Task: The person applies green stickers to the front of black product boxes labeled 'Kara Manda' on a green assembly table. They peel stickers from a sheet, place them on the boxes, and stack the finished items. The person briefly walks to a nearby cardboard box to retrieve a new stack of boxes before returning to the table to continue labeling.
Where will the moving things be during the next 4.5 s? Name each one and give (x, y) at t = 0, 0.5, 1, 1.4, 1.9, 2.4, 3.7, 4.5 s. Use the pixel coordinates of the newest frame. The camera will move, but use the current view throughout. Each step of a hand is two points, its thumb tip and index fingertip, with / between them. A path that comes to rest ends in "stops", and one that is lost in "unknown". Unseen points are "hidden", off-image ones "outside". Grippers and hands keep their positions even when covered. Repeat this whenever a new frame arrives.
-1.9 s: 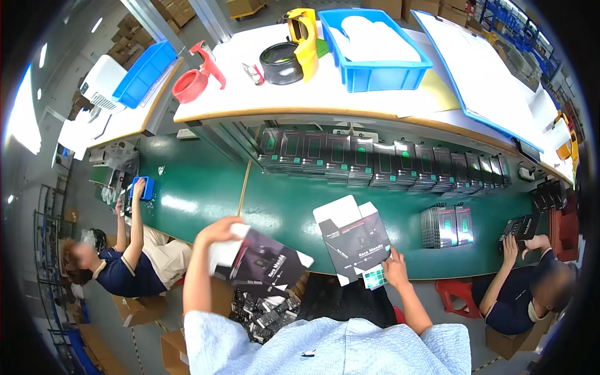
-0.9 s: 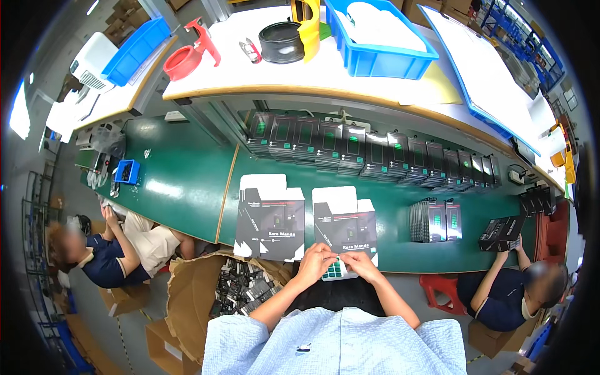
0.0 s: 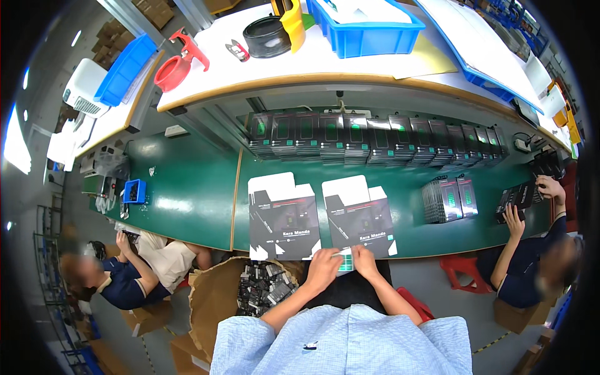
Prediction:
green sticker sheet: (344, 262) (343, 261) (343, 261) (344, 261) (343, 261) (350, 260) (429, 275) (508, 277)
flat black Kara Manda box: (359, 220) (359, 220) (359, 220) (359, 220) (359, 220) (359, 220) (417, 244) (535, 242)
left hand: (338, 260)/(337, 259) (311, 234)/(311, 234) (311, 234)/(311, 234) (311, 235)/(312, 235) (313, 237)/(310, 236) (310, 231)/(307, 225) (391, 269)/(401, 256) (376, 223)/(372, 203)
right hand: (353, 248)/(354, 250) (357, 246)/(358, 248) (356, 246)/(358, 248) (356, 246)/(357, 248) (356, 246)/(357, 249) (364, 246)/(363, 248) (434, 254)/(435, 243) (520, 255)/(523, 252)

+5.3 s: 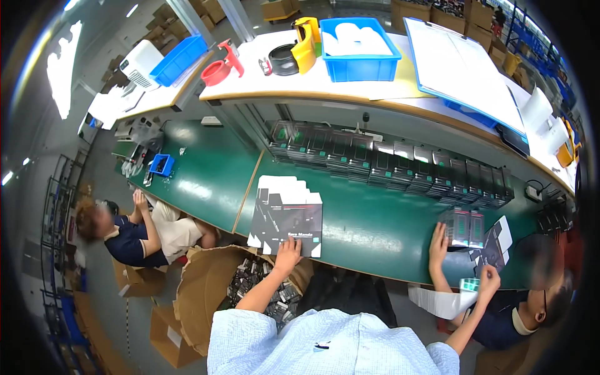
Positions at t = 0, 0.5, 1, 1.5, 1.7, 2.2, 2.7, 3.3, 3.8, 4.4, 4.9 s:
green sticker sheet: (469, 286) (374, 280) (362, 270) (340, 264) (336, 266) (330, 265) (330, 265) (339, 270) (342, 273) stops
flat black Kara Manda box: (493, 247) (501, 226) (501, 226) (501, 226) (501, 226) (501, 226) hidden hidden hidden hidden hidden
flat black Kara Manda box: (287, 218) (350, 232) (360, 223) stops
left hand: (301, 258)/(299, 240) (347, 276)/(349, 260) (353, 260)/(357, 255) (331, 265)/(332, 253) (325, 264)/(327, 259) (318, 263)/(318, 257) (318, 262)/(318, 258) (303, 237)/(303, 236) stops
right hand: (439, 269)/(439, 264) (370, 258)/(373, 261) (378, 245)/(375, 248) (347, 261)/(347, 260) (345, 259)/(343, 259) (334, 261)/(335, 262) (335, 259)/(336, 259) (344, 265)/(346, 265) (347, 268)/(349, 269) stops

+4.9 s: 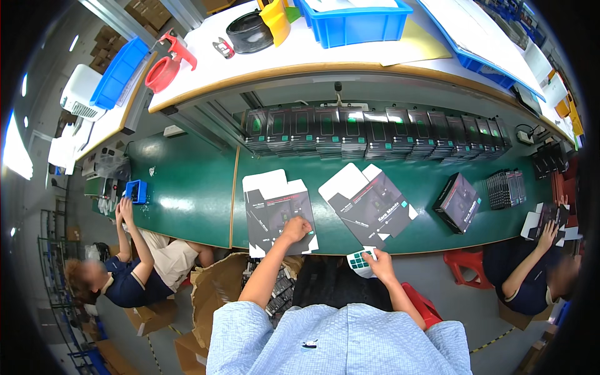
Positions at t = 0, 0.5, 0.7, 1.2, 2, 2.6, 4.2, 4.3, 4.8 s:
green sticker sheet: (360, 261) (361, 260) (360, 260) (360, 259) (360, 258) (362, 258) (411, 269) (411, 270) (359, 251)
flat black Kara Manda box: (279, 215) (279, 215) (279, 215) (279, 215) (279, 215) (279, 215) (342, 214) (352, 214) (387, 208)
left hand: (309, 229)/(308, 230) (307, 230)/(309, 231) (308, 230)/(309, 232) (308, 231)/(308, 232) (309, 234)/(308, 232) (309, 232)/(306, 226) (313, 240)/(306, 233) (322, 238)/(314, 231) (354, 249)/(352, 241)
right hand: (365, 255)/(366, 254) (364, 255)/(366, 254) (365, 254)/(366, 253) (365, 254)/(366, 253) (365, 253)/(366, 252) (366, 253)/(368, 251) (415, 257)/(412, 252) (415, 256)/(411, 251) (370, 243)/(369, 242)

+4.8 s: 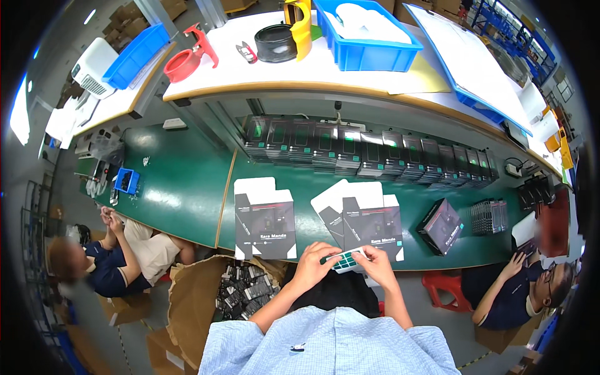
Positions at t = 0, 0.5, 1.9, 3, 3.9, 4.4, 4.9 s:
green sticker sheet: (344, 262) (334, 265) (347, 267) (343, 268) (403, 259) (397, 287) (425, 277)
flat black Kara Manda box: (372, 224) (372, 224) (372, 224) (372, 224) (372, 224) (372, 232) (382, 239)
left hand: (339, 259)/(338, 251) (327, 261)/(327, 255) (288, 238)/(289, 238) (291, 240)/(288, 239) (319, 252)/(318, 239) (347, 270)/(357, 259) (351, 262)/(350, 258)
right hand: (354, 255)/(353, 255) (340, 254)/(339, 257) (357, 259)/(354, 261) (353, 260)/(351, 260) (414, 255)/(413, 251) (395, 267)/(402, 256) (421, 252)/(424, 248)

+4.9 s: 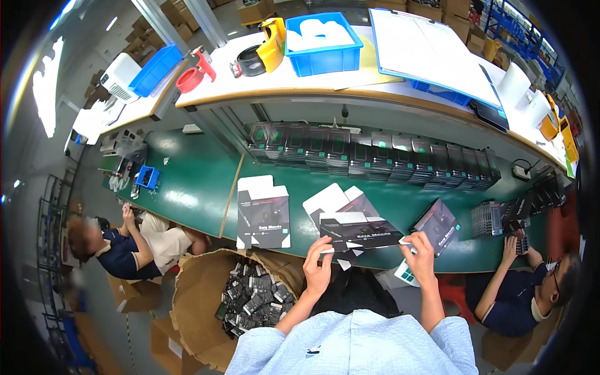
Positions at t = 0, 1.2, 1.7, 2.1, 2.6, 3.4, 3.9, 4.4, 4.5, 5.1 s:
green sticker sheet: (407, 274) (388, 299) (384, 287) (384, 281) (383, 273) (416, 284) (446, 278) (412, 288) (408, 289) (388, 293)
flat black Kara Manda box: (361, 231) (338, 243) (341, 237) (343, 218) (357, 225) (357, 257) (390, 291) (385, 276) (367, 265) (353, 220)
left hand: (331, 252)/(328, 247) (344, 264)/(326, 239) (342, 260)/(327, 227) (350, 253)/(323, 225) (342, 238)/(346, 207) (337, 250)/(352, 203) (341, 279)/(338, 274) (355, 298)/(355, 298) (355, 301)/(355, 300) (317, 271)/(319, 261)
right hand: (403, 248)/(406, 243) (359, 288)/(359, 276) (354, 270)/(353, 258) (362, 257)/(359, 248) (370, 247)/(365, 240) (383, 280)/(381, 262) (414, 280)/(402, 261) (391, 290)/(390, 278) (389, 289)/(388, 277) (382, 270)/(385, 258)

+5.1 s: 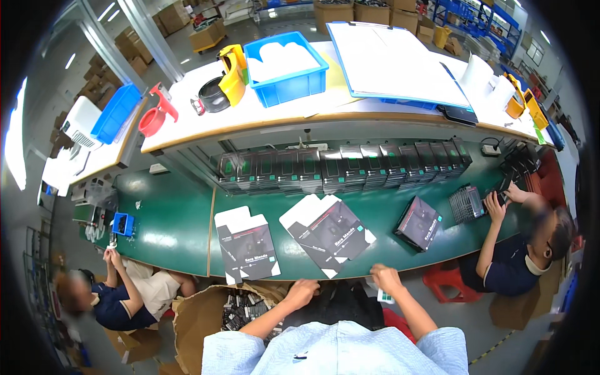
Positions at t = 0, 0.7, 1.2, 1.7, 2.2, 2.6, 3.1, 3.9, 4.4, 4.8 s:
green sticker sheet: (385, 295) (366, 283) (363, 283) (381, 291) (360, 286) (351, 296) (349, 272) (429, 311) (422, 302) (380, 288)
flat black Kara Manda box: (247, 247) (251, 252) (247, 251) (329, 238) (336, 239) (336, 239) (331, 244) (484, 212) (491, 193) (491, 193)
left hand: (312, 290)/(311, 280) (240, 279)/(237, 279) (231, 279)/(223, 275) (314, 268)/(301, 261) (353, 288)/(354, 281) (346, 287)/(344, 275) (311, 263)/(307, 258) (467, 215)/(461, 208) (448, 261)/(448, 253) (379, 285)/(379, 278)
right hand: (374, 275)/(375, 264) (362, 262)/(368, 263) (369, 258)/(375, 258) (391, 261)/(388, 271) (374, 275)/(370, 275) (364, 285)/(362, 283) (356, 267)/(356, 269) (442, 312)/(439, 309) (437, 298)/(433, 297) (390, 279)/(388, 277)

